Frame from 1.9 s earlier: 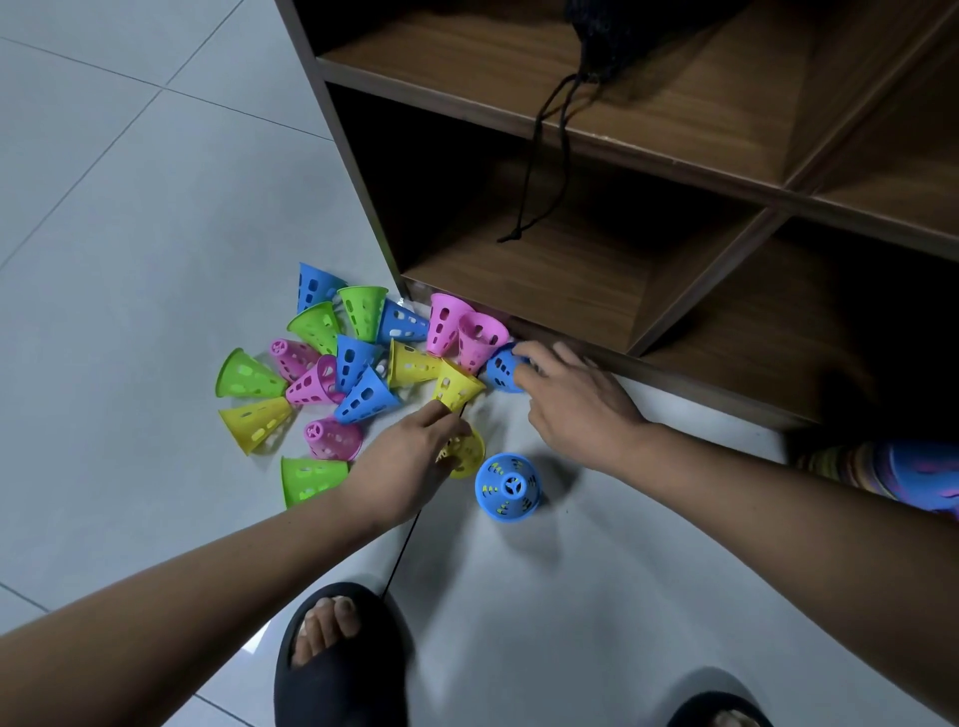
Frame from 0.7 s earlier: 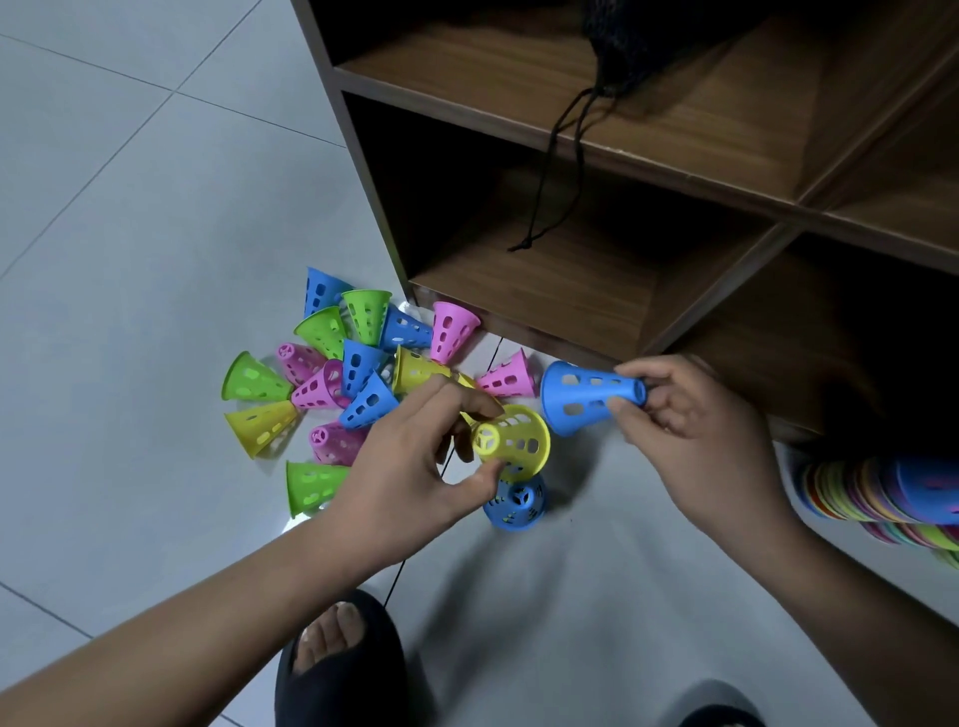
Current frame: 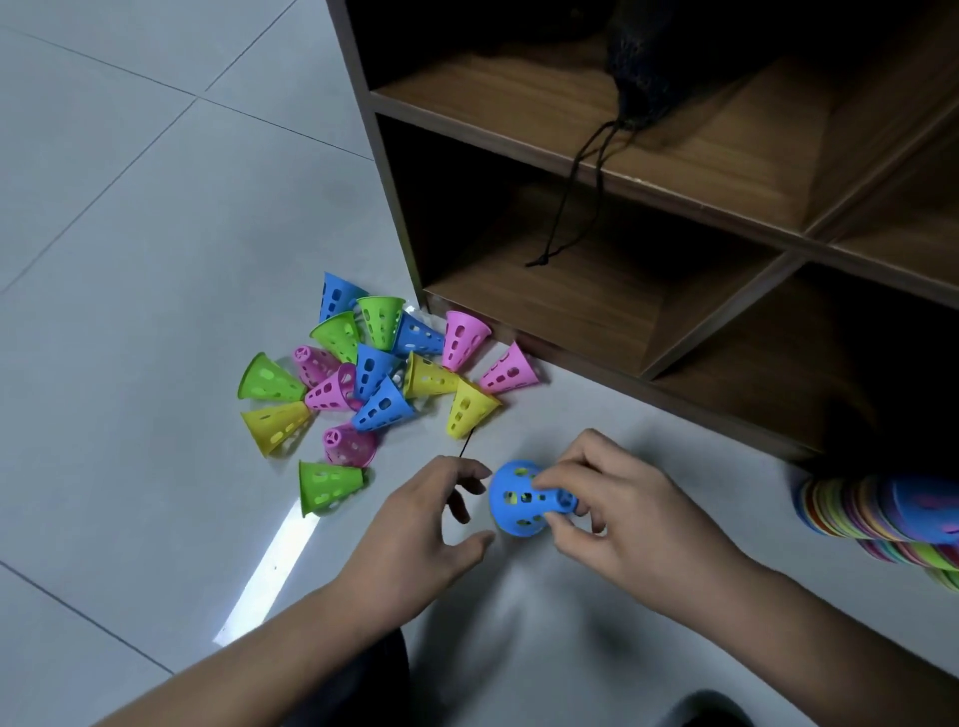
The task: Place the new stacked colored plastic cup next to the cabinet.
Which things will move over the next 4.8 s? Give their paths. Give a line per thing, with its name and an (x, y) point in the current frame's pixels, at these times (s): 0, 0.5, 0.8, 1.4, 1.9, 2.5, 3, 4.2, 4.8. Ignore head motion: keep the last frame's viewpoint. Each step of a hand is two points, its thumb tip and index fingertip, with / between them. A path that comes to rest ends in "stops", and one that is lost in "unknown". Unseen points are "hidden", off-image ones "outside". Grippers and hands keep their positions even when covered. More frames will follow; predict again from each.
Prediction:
growing stack of colored cups: (520, 506) (520, 506) (520, 506) (520, 506) (520, 506) (520, 506) (513, 512) (374, 446) (374, 446)
green perforated cup: (327, 486) (327, 486) (330, 489) (349, 476) (428, 448) (486, 464) (515, 508) (405, 443) (405, 443)
pink perforated cup: (511, 370) (511, 370) (511, 370) (511, 370) (511, 370) (511, 370) (511, 370) (506, 370) (446, 388)
left hand: (489, 540)/(489, 478) (350, 509)/(346, 472) (336, 525)/(329, 481) (379, 488)/(359, 447) (438, 462)/(416, 408) (500, 494)/(477, 426) (525, 529)/(523, 480) (345, 470)/(337, 446) (301, 463)/(289, 443)
right hand: (557, 519)/(539, 493) (512, 470)/(510, 450) (482, 421)/(481, 403) (486, 411)/(490, 420) (476, 432)/(473, 444) (529, 442)/(537, 467) (549, 493)/(535, 511) (514, 372)/(531, 365) (484, 381)/(481, 396)

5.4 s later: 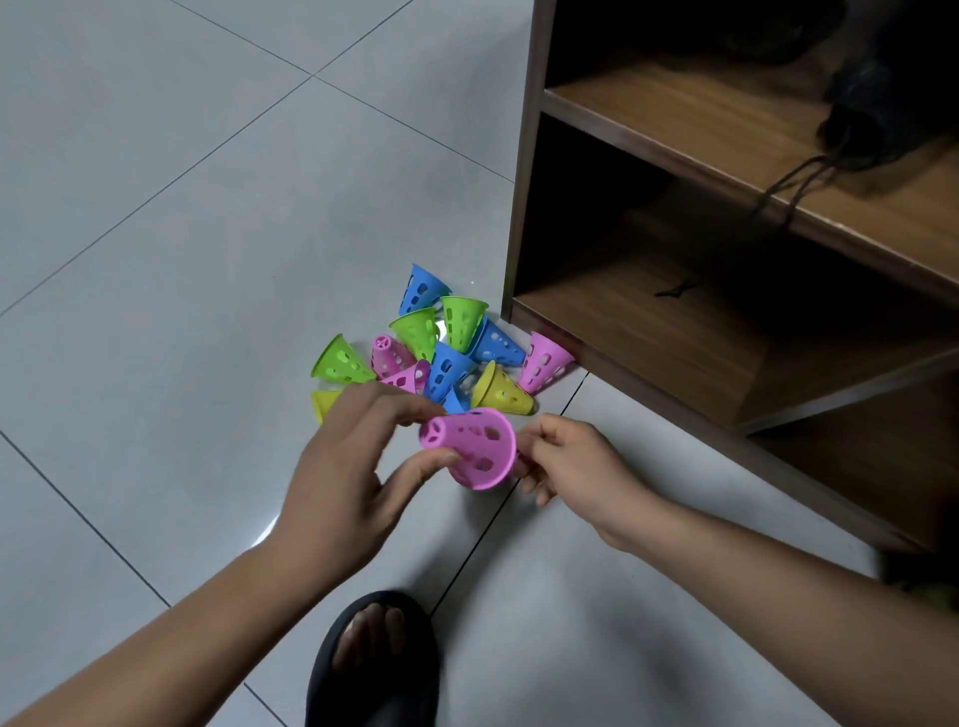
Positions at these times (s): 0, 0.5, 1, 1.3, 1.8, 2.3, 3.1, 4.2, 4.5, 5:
pink perforated cup: (544, 361) (541, 361) (543, 380) (556, 395) (489, 398) hidden hidden hidden hidden hidden
yellow perforated cup: (324, 403) (324, 403) (328, 424) (326, 438) (350, 371) (462, 428) (478, 454) (478, 454) (478, 454) hidden
blue perforated cup: (458, 399) (458, 399) (458, 399) (458, 399) (458, 399) (458, 399) (453, 414) (406, 388) (467, 398) (468, 462)
yellow perforated cup: (499, 391) (499, 391) (499, 391) (499, 391) (499, 391) (499, 391) (505, 396) (550, 414) (564, 358) (496, 441)
left hand: (445, 448)/(430, 419) (403, 452)/(396, 419) (331, 445)/(314, 409) (339, 459)/(321, 423) (369, 378)/(336, 348) (478, 450)/(454, 394) (436, 433)/(463, 392) (357, 379)/(378, 388) (415, 388)/(438, 403) (442, 441)/(441, 452)
right hand: (522, 440)/(516, 457) (566, 381)/(551, 366) (565, 402)/(563, 402) (579, 404)/(581, 397) (534, 407)/(536, 387) (512, 448)/(516, 435) (529, 415)/(497, 390) (585, 399)/(575, 397) (593, 364)/(578, 355) (533, 418)/(531, 423)

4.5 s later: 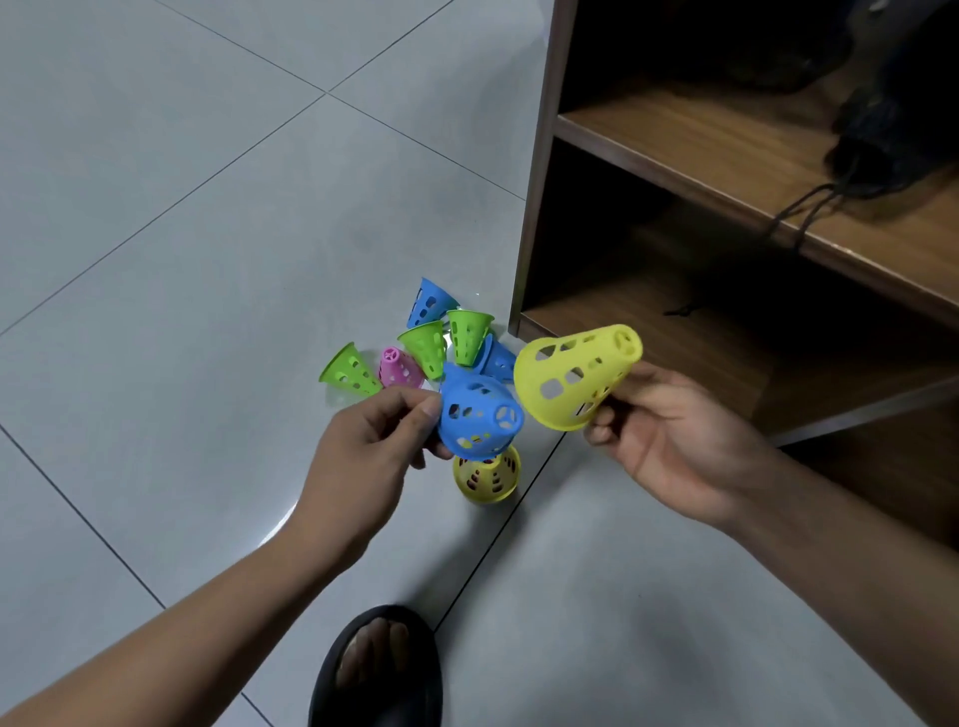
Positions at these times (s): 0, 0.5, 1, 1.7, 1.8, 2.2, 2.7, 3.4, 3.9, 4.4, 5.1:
blue perforated cup: (478, 415) (477, 479) hidden hidden hidden hidden hidden hidden hidden hidden hidden
yellow perforated cup: (574, 376) (504, 456) (489, 467) (489, 467) (489, 467) (489, 467) (489, 467) hidden hidden hidden hidden
pink perforated cup: (410, 399) (410, 399) (390, 437) (404, 466) (408, 465) (389, 444) (392, 423) (461, 436) (489, 467) stops
blue perforated cup: (498, 358) (498, 358) (498, 358) (513, 357) (522, 368) (538, 402) (545, 374) (495, 468) hidden hidden hidden
green perforated cup: (348, 370) (348, 370) (348, 370) (348, 370) (348, 370) (348, 370) (348, 370) (348, 370) (348, 370) (350, 367) (369, 391)
blue perforated cup: (453, 386) (453, 386) (453, 386) (453, 386) (453, 386) (453, 386) (453, 386) (453, 386) (453, 386) (450, 389) (481, 381)
left hand: (426, 403)/(448, 418) (450, 455)/(449, 467) (401, 441)/(395, 426) (381, 467)/(380, 457) (380, 465)/(382, 445) (375, 456)/(377, 446) (353, 422)/(361, 423) (410, 437)/(422, 471) (420, 445)/(415, 457) (346, 388)/(330, 358) (348, 385)/(346, 391)
right hand: (603, 383)/(588, 374) (541, 435)/(539, 439) (534, 422)/(522, 415) (551, 387)/(518, 366) (565, 390)/(532, 366) (555, 406)/(572, 403) (587, 381)/(584, 397) (527, 451)/(527, 470) (535, 416)/(532, 422) (479, 389)/(481, 363) (506, 389)/(512, 391)

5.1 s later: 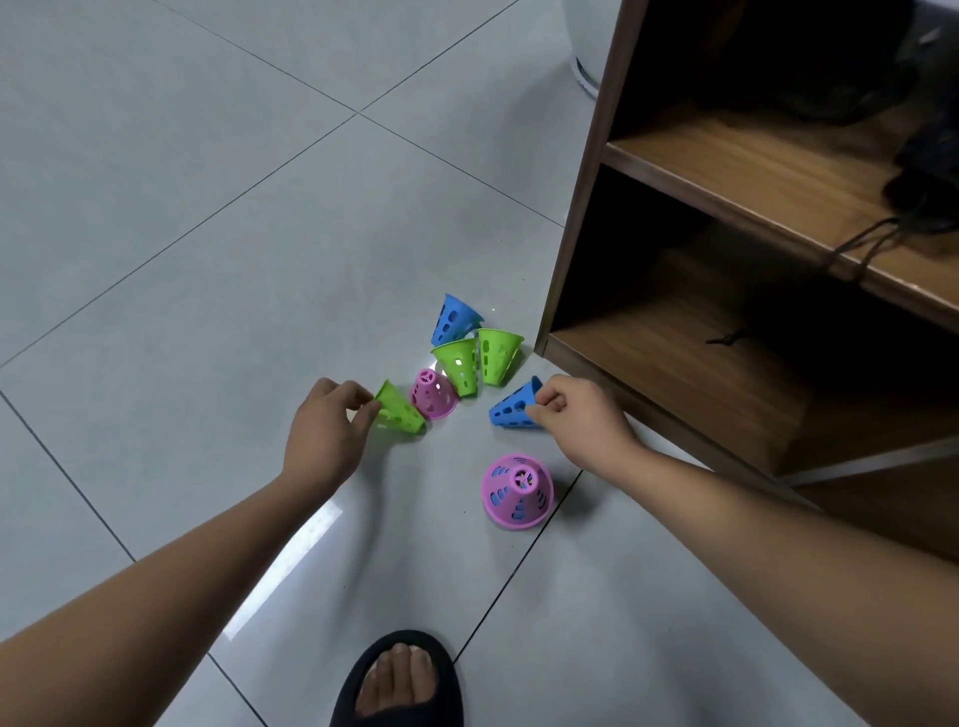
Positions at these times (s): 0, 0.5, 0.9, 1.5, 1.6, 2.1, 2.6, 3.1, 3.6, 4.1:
green perforated cup: (396, 409) (430, 384) (497, 447) (513, 492) (513, 492) (513, 492) (513, 492) (513, 492) (513, 492) hidden
blue perforated cup: (518, 406) (533, 412) (525, 497) hidden hidden hidden hidden hidden hidden hidden
pink perforated cup: (433, 393) (433, 393) (433, 393) (433, 393) (433, 393) (428, 400) (413, 413) (411, 433) (437, 400) (531, 473)
green perforated cup: (498, 354) (498, 354) (498, 354) (498, 354) (498, 354) (496, 354) (500, 379) (533, 404) (522, 471) (509, 512)
left hand: (375, 402)/(372, 408) (384, 387)/(404, 400) (445, 443)/(456, 469) (468, 441)/(467, 452) (461, 425)/(460, 431) (432, 420)/(437, 387) (411, 416)/(418, 394) (405, 424)/(400, 407) (401, 387)/(399, 368) (502, 461)/(515, 433)
right hand: (533, 411)/(540, 413) (576, 418)/(564, 417) (557, 469)/(551, 479) (555, 415)/(547, 413) (545, 393)/(534, 383) (518, 371)/(508, 354) (520, 389)/(517, 389) (568, 407)/(575, 396) (567, 468)/(565, 456) (565, 496)/(544, 473)

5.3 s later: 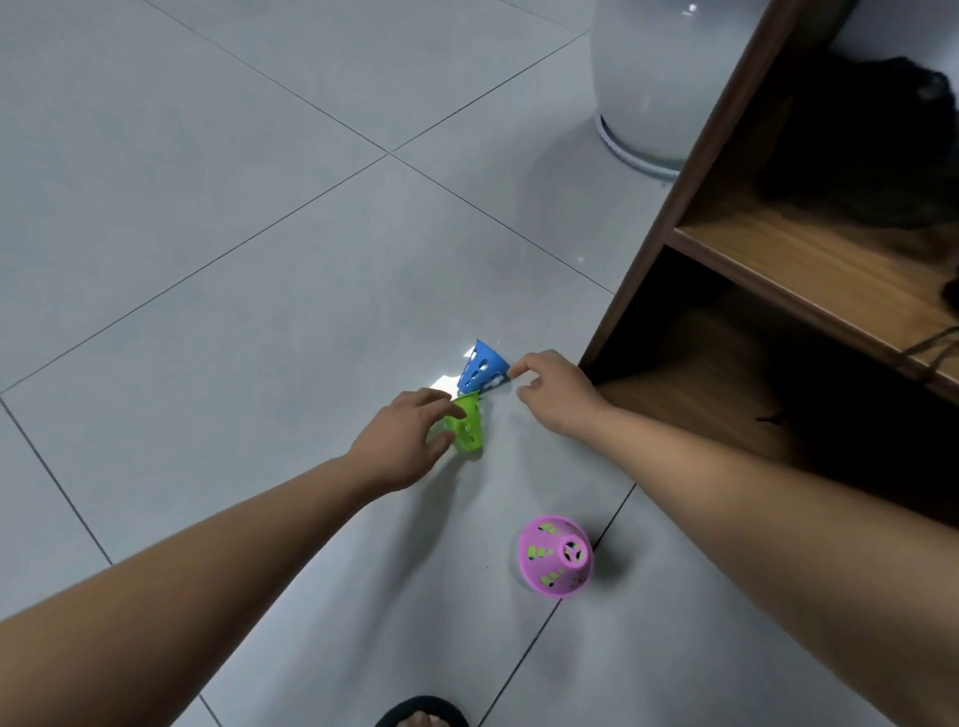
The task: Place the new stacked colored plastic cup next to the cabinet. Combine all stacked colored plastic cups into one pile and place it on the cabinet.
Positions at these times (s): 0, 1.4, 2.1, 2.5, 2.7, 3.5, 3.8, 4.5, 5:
growing stack of colored cups: (554, 558) (554, 558) (554, 558) (558, 561) (554, 557) (775, 681) outside outside outside
green perforated cup: (465, 423) (615, 546) (568, 594) hidden hidden hidden hidden hidden hidden
blue perforated cup: (482, 367) (717, 495) (569, 546) (560, 556) (555, 554) (780, 679) outside outside outside
left hand: (451, 434)/(462, 417) (538, 518)/(547, 494) (517, 525)/(524, 522) (537, 508)/(551, 510) (538, 511)/(551, 520) (785, 634)/(760, 641) outside/(863, 721) outside outside
right hand: (526, 389)/(510, 380) (767, 519)/(771, 502) (619, 563)/(617, 546) (600, 580)/(600, 567) (580, 581)/(569, 547) outside/(776, 682) outside outside outside

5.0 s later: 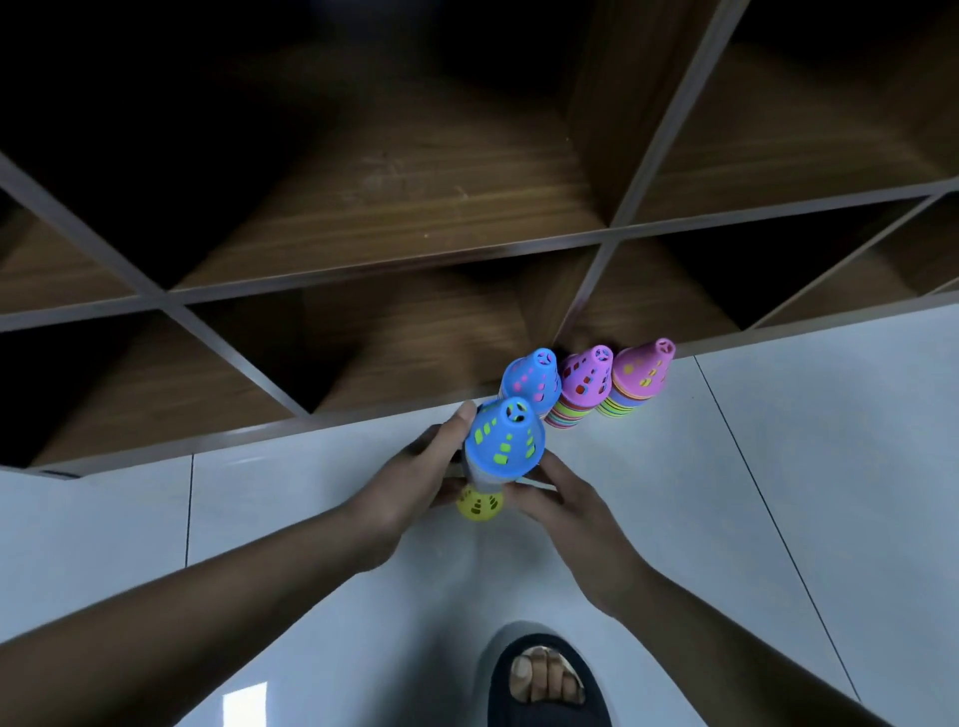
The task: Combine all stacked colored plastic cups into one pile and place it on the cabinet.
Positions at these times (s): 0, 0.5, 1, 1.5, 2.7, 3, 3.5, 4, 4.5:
growing stack of colored cups: (499, 453) (490, 488) (473, 481) (471, 429) (525, 358) (448, 392) (438, 389) (428, 386) (428, 386)
blue perforated cup: (505, 436) (490, 485) (469, 473) (464, 411) (530, 336) (445, 371) (434, 374) (423, 378) (423, 378)
blue-topped stack of colored cups: (532, 381) (532, 381) (532, 381) (532, 381) (503, 415) (451, 442) (449, 438) (447, 434) (444, 430)
pink-topped stack of colored cups: (581, 384) (581, 384) (581, 384) (581, 384) (581, 384) (581, 384) (581, 384) (583, 385) (553, 397)
left hand: (470, 407)/(494, 429) (470, 436)/(476, 450) (471, 478)/(477, 445) (470, 409)/(461, 369) (548, 350)/(536, 309) (456, 378)/(444, 338) (575, 345)/(577, 312) (590, 385)/(612, 334) (563, 394)/(571, 366)
right hand: (505, 490)/(502, 450) (494, 533)/(492, 484) (493, 518)/(494, 481) (498, 480)/(498, 444) (519, 468)/(508, 425) (477, 500)/(468, 443) (543, 474)/(536, 454) (590, 457)/(598, 431) (580, 445)/(572, 409)

